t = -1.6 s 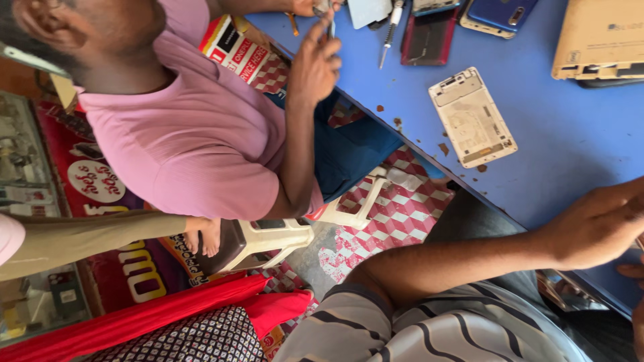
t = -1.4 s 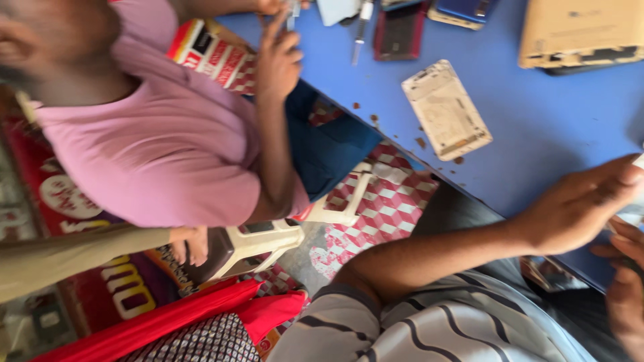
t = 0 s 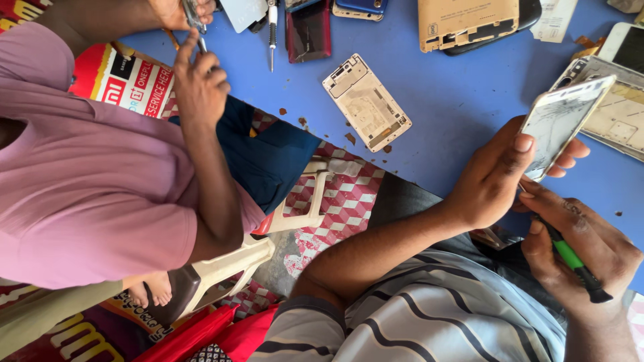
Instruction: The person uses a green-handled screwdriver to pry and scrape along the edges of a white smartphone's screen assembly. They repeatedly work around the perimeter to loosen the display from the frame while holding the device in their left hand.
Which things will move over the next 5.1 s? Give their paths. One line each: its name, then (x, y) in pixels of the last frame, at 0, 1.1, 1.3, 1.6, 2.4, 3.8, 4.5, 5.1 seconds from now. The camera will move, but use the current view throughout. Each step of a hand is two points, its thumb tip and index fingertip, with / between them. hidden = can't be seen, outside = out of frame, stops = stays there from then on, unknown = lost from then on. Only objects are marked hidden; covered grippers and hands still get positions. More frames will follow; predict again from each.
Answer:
white smartphone with cracked screen: (565, 125) (537, 152) (540, 154) (543, 152) (546, 145) (540, 146) stops
green-handled screwdriver: (567, 253) (559, 285) (560, 286) (559, 285) (541, 284) (571, 275) (552, 282) (557, 279)
left hand: (521, 140)/(554, 138) (494, 154)/(565, 145) (498, 153)/(569, 149) (502, 152)/(568, 149) (506, 144)/(568, 149) (497, 141)/(569, 144) (498, 149)/(563, 147) (497, 150)/(567, 147)
right hand: (532, 212)/(533, 198) (532, 254)/(542, 227) (528, 255)/(541, 227) (525, 255)/(544, 221) (518, 250)/(540, 216) (532, 252)/(552, 226) (525, 249)/(541, 225) (529, 253)/(541, 232)

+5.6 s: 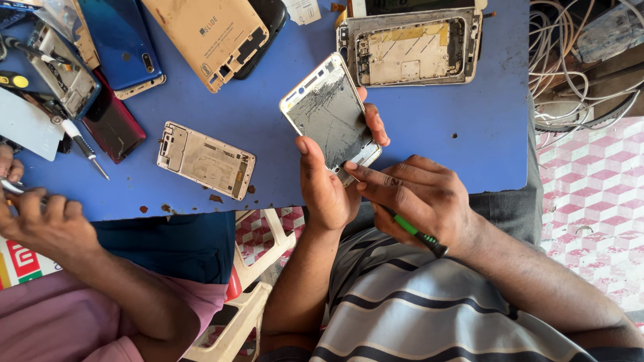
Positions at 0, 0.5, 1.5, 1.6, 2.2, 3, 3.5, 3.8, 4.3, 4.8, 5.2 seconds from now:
white smartphone with cracked screen: (331, 118) (330, 115) (325, 122) (327, 123) (330, 131) (326, 146) (332, 149) (330, 149) (328, 149) (334, 146) (340, 143)
green-handled screwdriver: (399, 220) (388, 229) (443, 196) (445, 197) (497, 191) (601, 194) (564, 185) (593, 204) (571, 252) (422, 224) (413, 218)
left hand: (291, 140)/(360, 100) (291, 138)/(358, 98) (284, 143)/(353, 101) (285, 144)/(354, 102) (287, 155)/(356, 103) (287, 171)/(350, 122) (296, 176)/(355, 125) (291, 172)/(356, 121) (283, 166)/(352, 126) (295, 160)/(351, 119) (300, 156)/(369, 130)
right hand: (378, 199)/(368, 181) (369, 188)/(365, 183) (411, 193)/(399, 173) (413, 196)/(398, 174) (498, 195)/(453, 176) (589, 190)/(561, 165) (548, 167)/(539, 156) (566, 189)/(594, 157) (602, 265)/(518, 214) (389, 216)/(385, 200) (387, 217)/(379, 201)

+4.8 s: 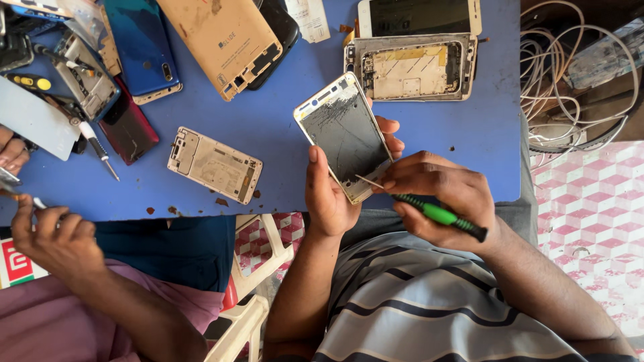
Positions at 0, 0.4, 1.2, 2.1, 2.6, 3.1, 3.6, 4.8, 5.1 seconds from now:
white smartphone with cracked screen: (344, 137) (351, 132) (361, 145) stops
left hand: (309, 146)/(360, 113) (314, 143)/(377, 123) (327, 152)/(388, 138) (333, 156)/(384, 139) (333, 154)/(383, 140) (333, 153)/(382, 142) (328, 154)/(386, 140) (324, 157)/(382, 136) (324, 157)/(382, 134)

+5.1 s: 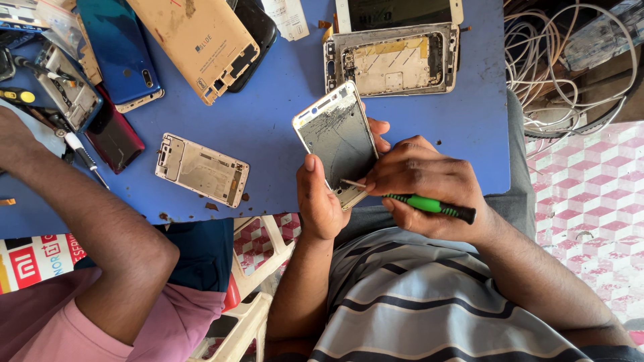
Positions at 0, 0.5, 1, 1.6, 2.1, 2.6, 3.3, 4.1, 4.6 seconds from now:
white smartphone with cracked screen: (337, 141) (337, 142) (336, 142) (330, 140) (329, 141) (328, 141) (317, 136) (308, 128) (305, 126)
green-handled screwdriver: (412, 201) (412, 203) (413, 205) (402, 211) (403, 209) (402, 209) (382, 214) (371, 213) (377, 205)
left hand: (303, 155)/(363, 128) (302, 155)/(364, 133) (301, 155)/(358, 121) (290, 156)/(351, 115) (284, 154)/(348, 113) (285, 152)/(347, 112) (268, 151)/(342, 110) (263, 149)/(336, 113) (263, 151)/(337, 110)
right hand: (389, 199)/(375, 188) (388, 199)/(376, 189) (389, 201)/(377, 191) (384, 215)/(369, 203) (381, 210)/(366, 197) (380, 210)/(366, 199) (352, 202)/(345, 193) (342, 191)/(339, 187) (349, 182)/(341, 179)

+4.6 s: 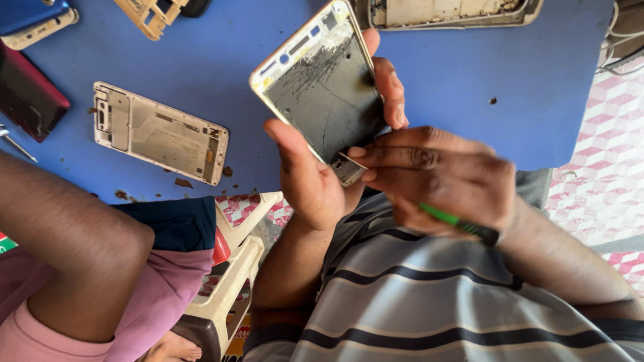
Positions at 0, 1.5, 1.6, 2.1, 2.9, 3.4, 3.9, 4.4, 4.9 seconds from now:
white smartphone with cracked screen: (324, 88) (326, 98) (328, 96) (329, 91) (336, 99) (339, 105) (338, 106) (330, 101) (330, 102)
green-handled screwdriver: (427, 207) (436, 218) (435, 220) (428, 224) (430, 223) (429, 226) (445, 211) (454, 216) (442, 219)
left hand: (264, 133)/(368, 58) (260, 134)/(369, 67) (260, 134)/(369, 65) (261, 128)/(369, 69) (267, 134)/(380, 101) (274, 137)/(382, 113) (273, 130)/(379, 110) (264, 130)/(371, 90) (262, 132)/(365, 78)
right hand: (384, 169)/(377, 169) (391, 177)/(382, 178) (391, 177)/(379, 183) (385, 181)/(378, 182) (391, 182)/(385, 184) (391, 184)/(385, 186) (404, 187)/(397, 173) (405, 186)/(405, 184) (398, 188)/(390, 185)

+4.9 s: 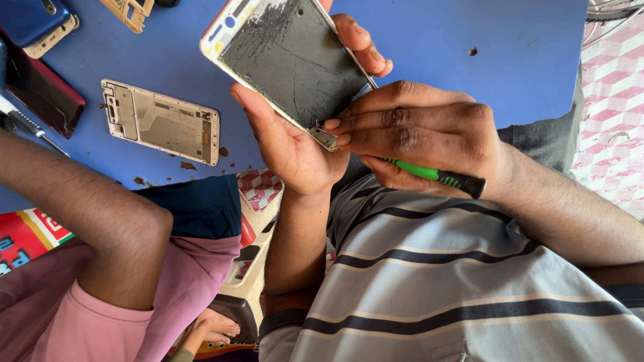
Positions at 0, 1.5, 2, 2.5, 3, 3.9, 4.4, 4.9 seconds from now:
white smartphone with cracked screen: (288, 60) (278, 73) (282, 78) (265, 91) (295, 77) (328, 90) (308, 84) (286, 83)
green-handled screwdriver: (404, 166) (453, 145) (524, 157) (473, 88) (564, 83) (596, 96) (614, 84) (620, 83)
left hand: (225, 94)/(323, 34) (208, 129)/(305, 39) (215, 128)/(287, 31) (207, 139)/(245, 33) (230, 130)/(297, 28) (254, 120)/(343, 45) (240, 120)/(337, 58) (231, 126)/(315, 54)
right hand: (363, 140)/(347, 135) (406, 142)/(404, 110) (474, 149)/(516, 99) (438, 97)/outside (539, 65)/(541, 33) (556, 91)/(547, 74) (569, 82)/(565, 47) (582, 71)/(574, 43)

